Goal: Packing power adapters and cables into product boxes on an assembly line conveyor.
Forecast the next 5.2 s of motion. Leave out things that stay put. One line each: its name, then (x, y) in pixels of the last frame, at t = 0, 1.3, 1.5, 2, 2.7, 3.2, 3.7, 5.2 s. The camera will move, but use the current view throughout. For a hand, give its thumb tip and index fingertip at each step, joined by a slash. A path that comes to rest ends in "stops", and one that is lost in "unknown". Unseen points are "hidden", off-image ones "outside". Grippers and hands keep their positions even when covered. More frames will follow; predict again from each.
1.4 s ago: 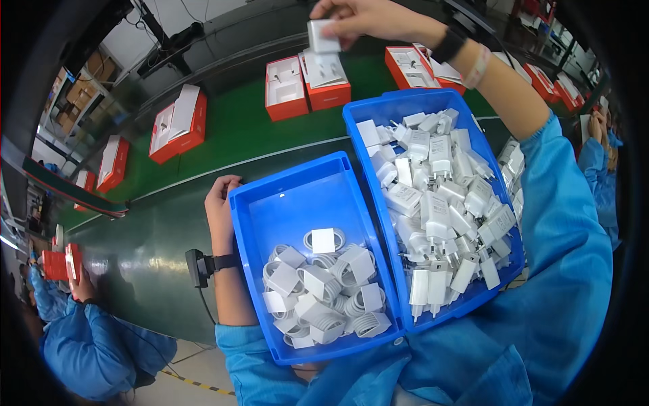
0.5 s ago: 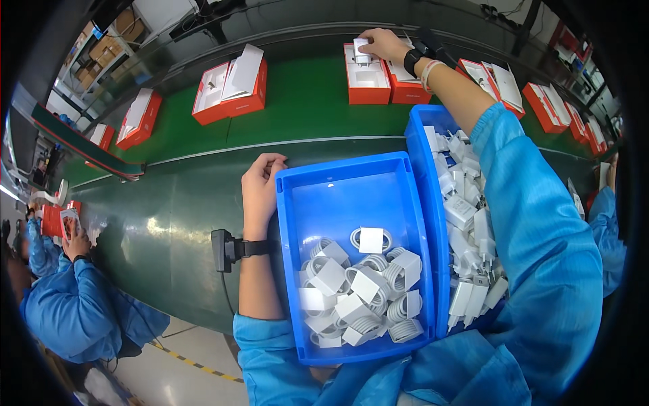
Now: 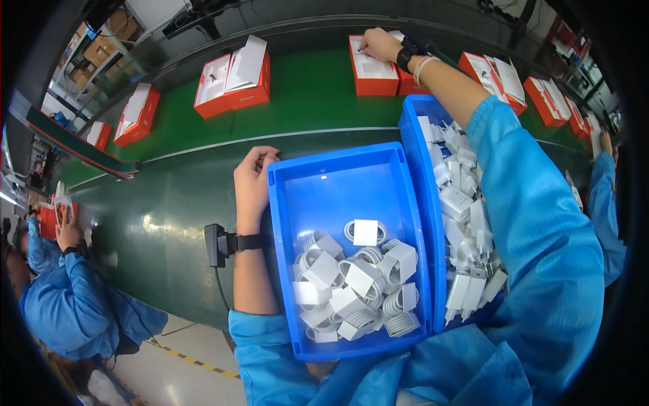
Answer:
coiled white cable: (365, 232) (393, 66) (398, 70) (411, 76) hidden hidden hidden hidden
white power adapter: (425, 129) (425, 129) (425, 129) (425, 129) (421, 132) (438, 130) (430, 141) (332, 51)
left hand: (272, 153)/(276, 152) (263, 159)/(266, 159) (262, 160)/(266, 160) (262, 159)/(266, 158) (263, 157)/(267, 158) (262, 157)/(265, 158) (261, 158)/(264, 159) (266, 160)/(270, 160)
right hand: (363, 52)/(362, 48) (396, 68)/(394, 56) (401, 76)/(399, 65) (415, 86)/(413, 77) (424, 149)/(415, 127) (426, 135)/(427, 117) (431, 158)/(424, 136) (324, 49)/(336, 39)

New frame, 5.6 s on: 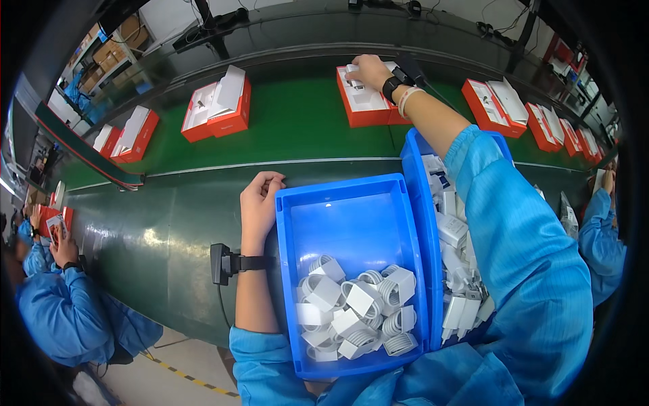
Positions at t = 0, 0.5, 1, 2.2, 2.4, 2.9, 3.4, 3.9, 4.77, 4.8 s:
coiled white cable: (362, 298) (362, 298) (362, 298) (417, 97) (416, 106) hidden hidden hidden hidden hidden
white power adapter: hidden hidden hidden hidden hidden hidden (450, 176) (448, 173) (481, 41) (469, 33)
right hand: (344, 77)/(353, 65) (358, 79)/(365, 67) (349, 82)/(345, 77) (425, 104)/(419, 92) (426, 110)/(418, 98) (430, 109)/(424, 107) (458, 180)/(454, 163) (457, 180)/(441, 159) (486, 53)/(465, 33) (473, 37)/(451, 17)

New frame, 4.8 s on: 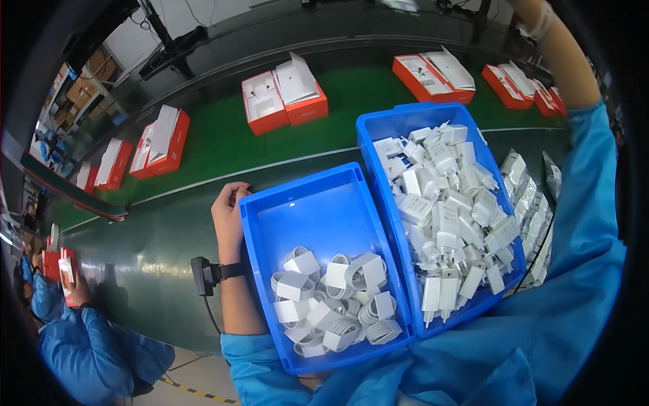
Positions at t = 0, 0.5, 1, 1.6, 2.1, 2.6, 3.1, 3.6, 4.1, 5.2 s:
white power adapter: (403, 4) (275, 73) (283, 84) hidden hidden hidden hidden hidden hidden hidden
coiled white cable: (338, 274) (338, 274) (338, 274) (338, 274) (350, 278) (334, 248) (341, 86) (349, 92) hidden hidden
right hand: (405, 7)/outside (280, 79)/(265, 61) (290, 84)/(281, 78) (341, 274)/(326, 270) (347, 293)/(335, 281) (335, 263)/(314, 242) (338, 84)/(343, 77) (356, 85)/(356, 83) (360, 91)/(358, 87) (389, 121)/(351, 101)

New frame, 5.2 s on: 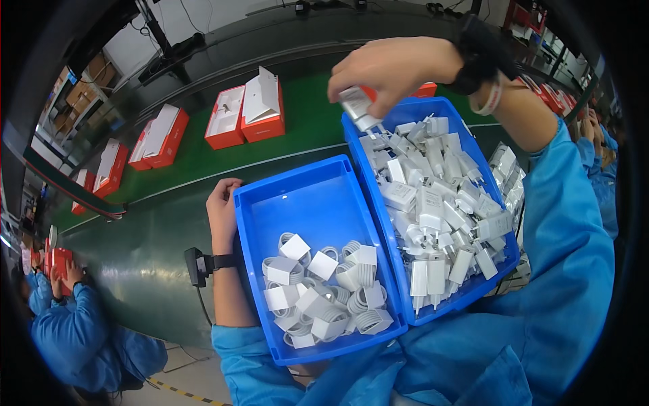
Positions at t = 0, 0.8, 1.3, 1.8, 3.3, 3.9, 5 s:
white power adapter: (359, 110) (249, 84) (289, 62) (262, 32) hidden hidden hidden
coiled white cable: (294, 247) (294, 247) (294, 247) (294, 247) (294, 247) (311, 93) hidden
right hand: (376, 113)/(340, 96) (254, 86)/(242, 68) (301, 63)/(283, 44) (277, 34)/(257, 6) (296, 236)/(283, 234) (315, 99)/(309, 86) (417, 141)/(401, 141)

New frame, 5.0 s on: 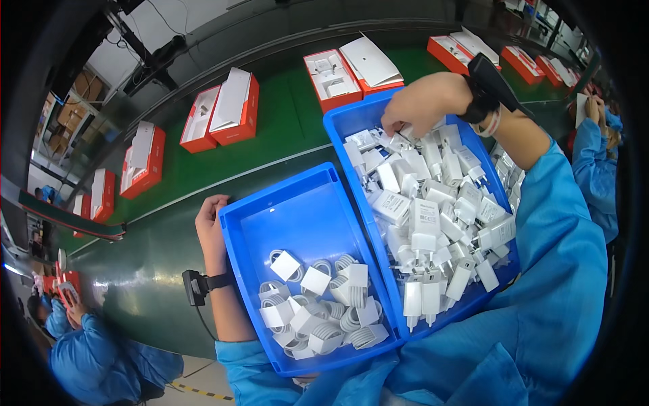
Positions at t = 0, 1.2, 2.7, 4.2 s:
white power adapter: hidden hidden (383, 133) (305, 63)
open red product box: (220, 112) (220, 112) (285, 88) (369, 72)
left hand: (223, 199)/(229, 199) (220, 199)/(222, 201) (239, 112)/(228, 107) (227, 200)/(235, 203)
right hand: (414, 133)/(396, 134) (417, 135)/(398, 136) (385, 130)/(369, 126) (306, 58)/(299, 53)

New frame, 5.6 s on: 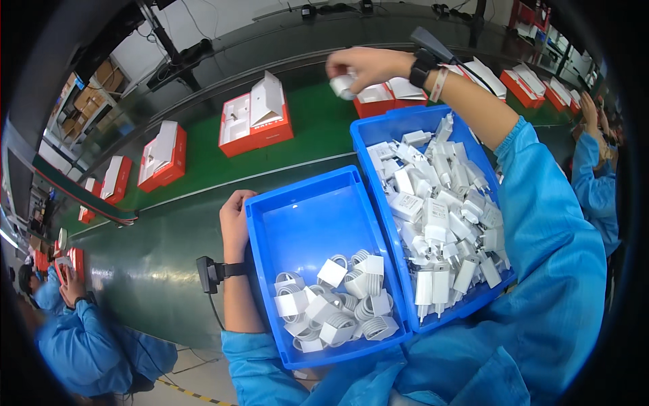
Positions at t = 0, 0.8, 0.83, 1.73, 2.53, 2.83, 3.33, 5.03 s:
white power adapter: (416, 138) (416, 138) (416, 138) (416, 138) (404, 143) (397, 130) (310, 53) hidden
coiled white cable: (333, 271) (333, 271) (333, 271) (333, 271) (333, 271) (333, 271) (333, 271) (288, 216)
right hand: (349, 96)/(334, 77) (393, 96)/(386, 92) (398, 101)/(388, 98) (458, 138)/(452, 124) (412, 151)/(410, 134) (409, 142)/(402, 118) (309, 62)/(306, 40) (333, 234)/(306, 214)

